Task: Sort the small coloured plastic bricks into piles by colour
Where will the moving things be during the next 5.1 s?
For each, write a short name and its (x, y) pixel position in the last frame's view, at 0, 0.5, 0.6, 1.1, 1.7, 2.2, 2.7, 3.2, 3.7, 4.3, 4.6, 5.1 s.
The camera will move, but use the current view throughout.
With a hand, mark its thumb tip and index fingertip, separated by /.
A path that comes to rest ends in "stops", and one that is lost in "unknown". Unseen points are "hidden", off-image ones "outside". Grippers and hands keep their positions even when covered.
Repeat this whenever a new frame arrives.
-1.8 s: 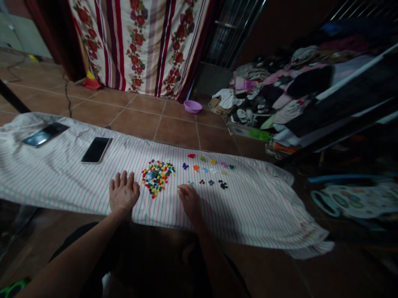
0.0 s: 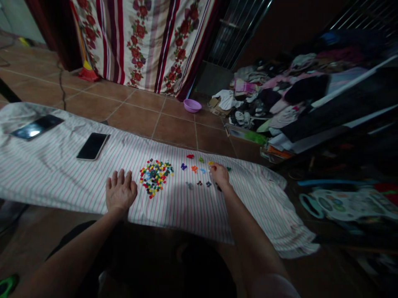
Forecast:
right hand: (213, 169)/(210, 168) (221, 170)/(217, 168) (219, 171)/(215, 169) (215, 172)/(211, 170) (214, 173)/(211, 168) (212, 173)/(210, 171) (213, 173)/(211, 169) (212, 172)/(210, 170) (223, 171)/(220, 167) (176, 182)/(172, 180) (165, 176)/(161, 174) (160, 173)/(158, 171)

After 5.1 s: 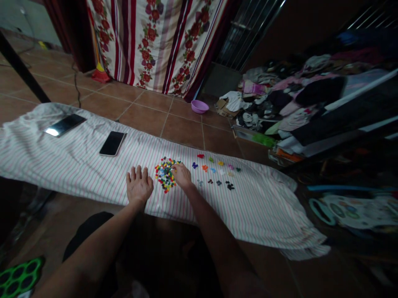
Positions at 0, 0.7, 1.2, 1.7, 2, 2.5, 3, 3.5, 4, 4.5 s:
small white brick: (173, 168) (177, 166) (191, 168) (228, 172) (226, 171) (223, 169) (222, 170) hidden hidden hidden
right hand: (173, 171)/(171, 169) (177, 168)/(176, 168) (191, 171)/(190, 168) (230, 173)/(228, 171) (230, 174)/(227, 172) (225, 170)/(221, 168) (224, 171)/(219, 168) (225, 174)/(219, 167) (229, 172)/(222, 167) (233, 174)/(228, 171)

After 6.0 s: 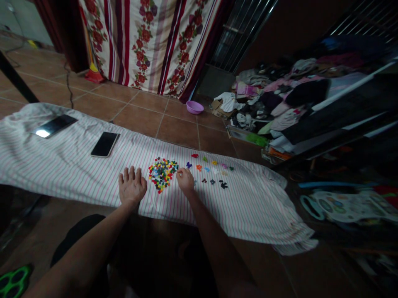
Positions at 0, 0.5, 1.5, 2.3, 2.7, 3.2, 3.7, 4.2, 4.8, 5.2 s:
small cream brick: (177, 173) (177, 172) (216, 173) (219, 167) (218, 167) (229, 171) (222, 171) (224, 173) stops
right hand: (179, 174)/(177, 173) (178, 175)/(176, 173) (219, 174)/(216, 174) (219, 169)/(217, 168) (219, 168)/(216, 169) (233, 172)/(229, 170) (223, 173)/(219, 171) (225, 175)/(221, 174) stops

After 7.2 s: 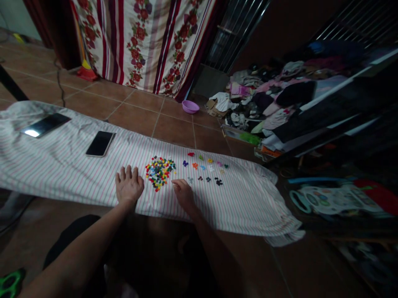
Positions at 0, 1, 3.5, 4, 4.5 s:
small white brick: hidden (174, 168) (214, 169) stops
right hand: (176, 186)/(170, 183) (173, 171)/(172, 168) (217, 170)/(213, 168) stops

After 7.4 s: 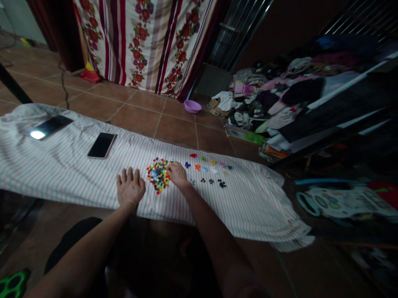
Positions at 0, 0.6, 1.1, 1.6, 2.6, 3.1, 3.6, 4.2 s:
small white brick: hidden (165, 169) (167, 167) (213, 169) (215, 169) hidden hidden hidden
right hand: (168, 170)/(166, 171) (165, 172)/(163, 172) (171, 167)/(167, 167) (215, 170)/(211, 167) (219, 172)/(215, 167) (219, 170)/(215, 165) (184, 176)/(178, 173) (174, 179)/(170, 174)

